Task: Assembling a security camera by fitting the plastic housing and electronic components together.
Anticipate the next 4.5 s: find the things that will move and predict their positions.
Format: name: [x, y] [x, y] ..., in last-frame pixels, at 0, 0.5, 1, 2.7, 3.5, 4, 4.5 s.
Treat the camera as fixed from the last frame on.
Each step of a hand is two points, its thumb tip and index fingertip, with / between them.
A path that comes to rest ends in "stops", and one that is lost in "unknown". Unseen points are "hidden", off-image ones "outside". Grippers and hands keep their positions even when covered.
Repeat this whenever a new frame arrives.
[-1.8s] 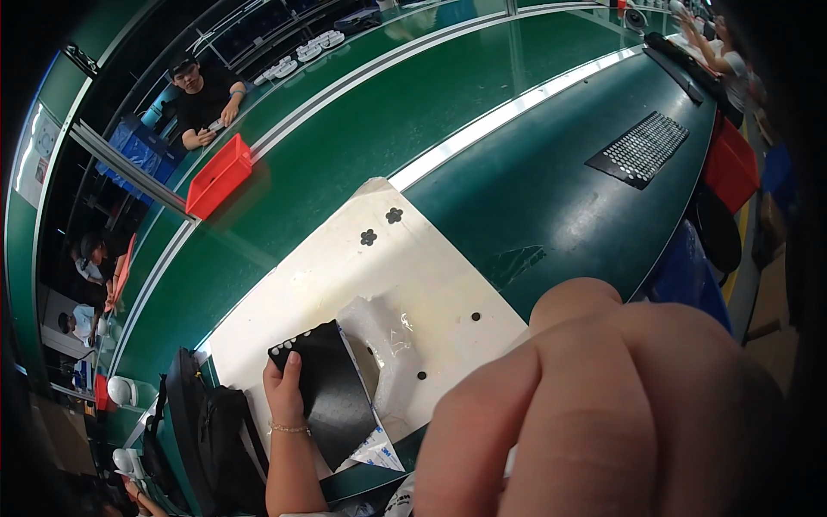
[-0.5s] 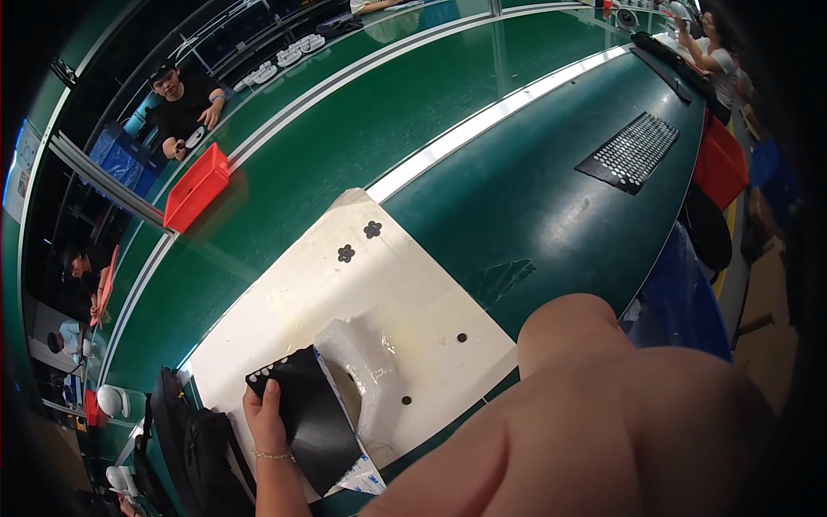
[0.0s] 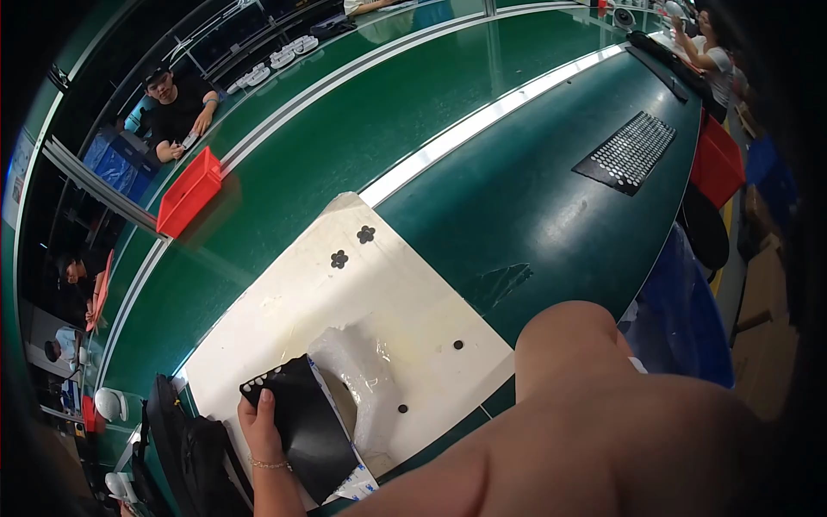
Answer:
black adhesive pad sheet: [308, 427] [298, 414] [291, 393] [325, 412] stops
left hand: [267, 391]/[270, 389] [260, 390]/[263, 379] [260, 384]/[265, 377] [286, 371]/[293, 365] stops

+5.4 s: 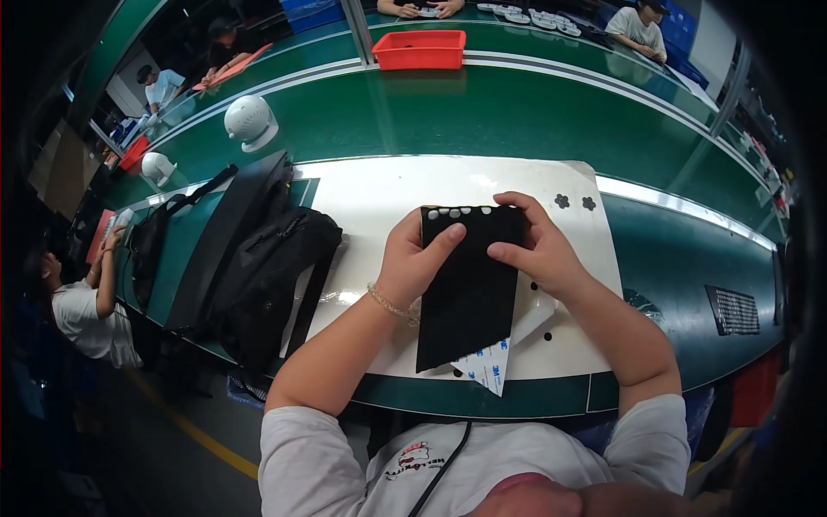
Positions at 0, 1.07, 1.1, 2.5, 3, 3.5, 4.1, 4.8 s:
black adhesive pad sheet: [468, 284] [477, 298] [476, 298] [476, 304] [478, 304] [464, 292] [383, 312] [384, 309]
white security camera housing: [251, 121] [251, 121] [251, 121] [251, 121] [251, 121] [251, 121] [251, 121] [380, 82]
left hand: [464, 228]/[456, 221] [473, 252]/[465, 237] [474, 252]/[466, 238] [473, 248]/[468, 236] [473, 248]/[467, 242] [461, 238]/[453, 234] [380, 262]/[382, 257] [388, 260]/[392, 251]
right hand: [492, 254]/[495, 199] [497, 249]/[495, 227] [498, 249]/[495, 226] [496, 245]/[490, 233] [497, 246]/[489, 231] [494, 252]/[486, 213] [387, 164]/[382, 150] [399, 116]/[405, 109]

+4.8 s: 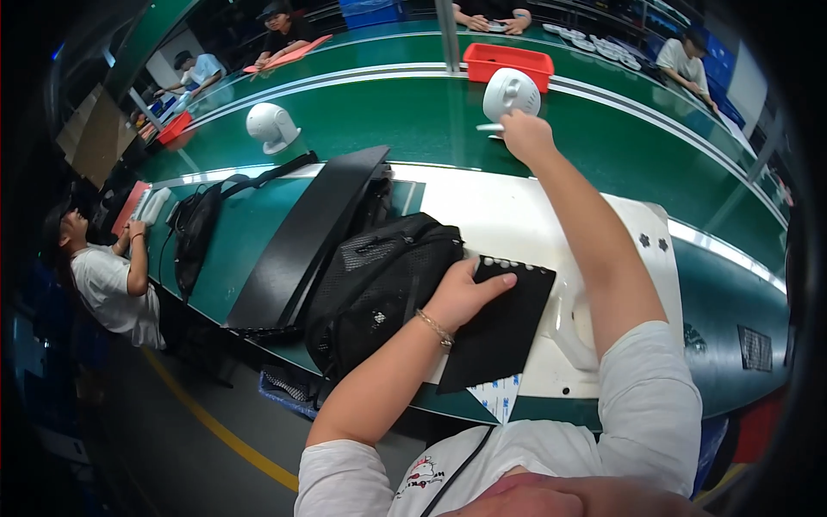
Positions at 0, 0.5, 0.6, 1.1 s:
black adhesive pad sheet: [499, 326] [483, 340] [489, 347] [581, 387]
white security camera housing: [510, 100] [628, 282] [628, 304] [649, 310]
left hand: [513, 278]/[508, 269] [478, 298]/[468, 277] [475, 310]/[467, 288] [554, 386]/[572, 371]
right hand: [502, 133]/[507, 127] [666, 244]/[659, 213] [664, 277]/[664, 240] [636, 375]/[640, 353]

